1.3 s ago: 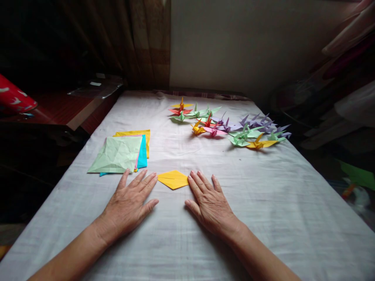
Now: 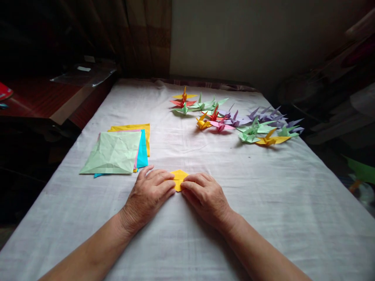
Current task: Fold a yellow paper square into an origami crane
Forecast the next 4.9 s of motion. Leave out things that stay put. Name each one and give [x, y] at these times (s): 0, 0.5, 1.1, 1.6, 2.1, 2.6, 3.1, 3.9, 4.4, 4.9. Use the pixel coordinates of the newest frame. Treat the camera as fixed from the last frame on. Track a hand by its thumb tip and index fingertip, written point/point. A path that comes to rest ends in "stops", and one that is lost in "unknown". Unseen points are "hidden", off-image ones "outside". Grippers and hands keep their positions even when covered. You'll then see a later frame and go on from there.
left hand: [174, 187]/[175, 186] [174, 186]/[175, 186] [172, 181]/[168, 185] [172, 181]/[167, 183] [167, 180]/[167, 180] [177, 195]/[180, 190] [178, 193]/[181, 180] [188, 209]/[183, 179] [183, 200]/[184, 184] [174, 193]/[183, 187]
right hand: [184, 188]/[180, 188] [185, 185]/[183, 188] [186, 181]/[184, 185] [178, 182]/[185, 185] [190, 184]/[189, 185] [188, 182]/[188, 181] [191, 184]/[190, 187] [197, 184]/[186, 177] [187, 184]/[186, 186] [182, 193]/[179, 193]

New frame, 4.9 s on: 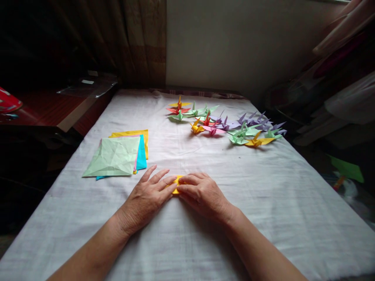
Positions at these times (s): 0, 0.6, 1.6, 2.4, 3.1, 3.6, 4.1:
left hand: [171, 192]/[179, 186] [173, 190]/[171, 195] [174, 188]/[177, 186] [170, 189]/[176, 186] [176, 193]/[177, 188] [178, 195]/[178, 189] [173, 182]/[174, 183]
right hand: [178, 192]/[176, 192] [180, 187]/[180, 189] [179, 185]/[181, 187] [187, 183]/[185, 186] [185, 186]/[181, 188] [182, 187]/[180, 187] [183, 181]/[181, 181]

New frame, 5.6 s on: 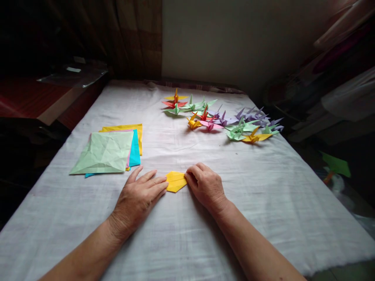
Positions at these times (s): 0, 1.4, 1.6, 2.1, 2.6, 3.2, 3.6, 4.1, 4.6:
left hand: [164, 189]/[169, 185] [166, 184]/[166, 186] [167, 183]/[165, 187] [166, 182]/[164, 186] [166, 182]/[164, 186] [168, 181]/[162, 185] [164, 183]/[162, 184] [164, 189]/[170, 186] [171, 193]/[173, 184]
right hand: [187, 173]/[188, 176] [177, 182]/[178, 187] [177, 180]/[178, 185] [177, 183]/[177, 185] [179, 181]/[176, 184] [175, 182]/[176, 184] [182, 181]/[179, 184] [181, 181]/[178, 184] [185, 180]/[182, 184]

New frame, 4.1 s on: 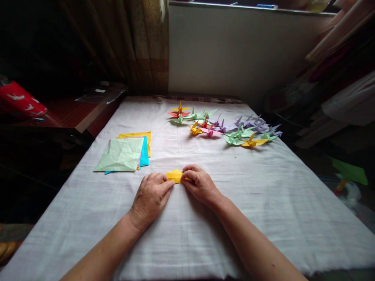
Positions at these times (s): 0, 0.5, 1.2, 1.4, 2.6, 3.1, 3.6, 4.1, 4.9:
yellow folded origami paper: [175, 176] [177, 176] [183, 174] [183, 175] [180, 175] stops
left hand: [169, 186]/[174, 184] [174, 189]/[177, 181] [181, 186]/[182, 177] [171, 181]/[183, 175] [175, 178]/[176, 179] stops
right hand: [184, 180]/[181, 183] [187, 179]/[185, 183] [197, 180]/[187, 172] [191, 181]/[183, 174] [184, 176]/[184, 178] [184, 176]/[183, 178] [184, 176]/[185, 178] [185, 177]/[185, 177] [183, 177]/[182, 177]

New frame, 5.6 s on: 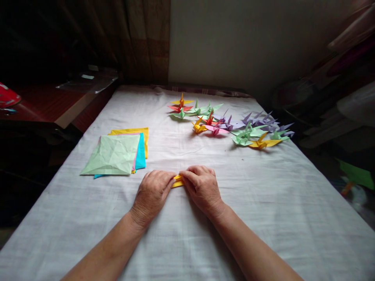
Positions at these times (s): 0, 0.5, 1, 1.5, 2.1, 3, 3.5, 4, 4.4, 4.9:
yellow folded origami paper: [178, 181] [177, 182] [178, 180] [178, 183] [179, 183] [181, 174] [179, 173] [179, 177] [179, 178] [176, 184]
left hand: [174, 180]/[176, 177] [172, 181]/[176, 179] [175, 182]/[176, 183] [177, 183]/[177, 183] [175, 181]/[176, 181] [175, 181]/[178, 179] [177, 182]/[176, 176] [179, 184]/[176, 180] [180, 187]/[177, 182] [178, 189]/[176, 183]
right hand: [182, 177]/[180, 176] [182, 177]/[181, 177] [182, 179]/[182, 182] [181, 180]/[181, 184] [183, 178]/[181, 174] [183, 181]/[179, 183] [183, 181]/[181, 178] [183, 185]/[178, 178] [181, 187]/[177, 186] [181, 187]/[180, 178]

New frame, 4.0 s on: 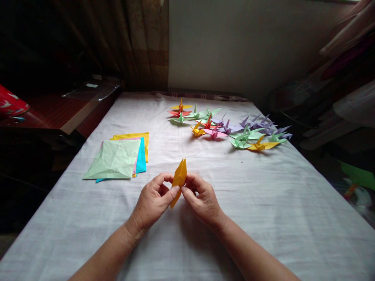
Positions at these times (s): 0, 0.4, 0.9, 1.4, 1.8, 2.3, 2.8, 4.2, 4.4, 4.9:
yellow folded origami paper: [179, 180] [179, 181] [176, 187] [176, 191] [181, 189] [188, 182] [190, 180] [186, 182] [182, 184] [179, 185]
left hand: [179, 187]/[177, 183] [180, 190]/[177, 185] [178, 192]/[177, 186] [182, 194]/[179, 188] [178, 194]/[178, 186] [174, 193]/[184, 184] [182, 201]/[188, 186] [182, 206]/[186, 188] [176, 211]/[179, 191] [173, 209]/[171, 191]
right hand: [183, 188]/[178, 181] [181, 189]/[177, 188] [181, 190]/[180, 181] [180, 188]/[180, 175] [189, 178]/[189, 181] [198, 173]/[198, 175] [194, 173]/[197, 162] [187, 197]/[187, 176] stops

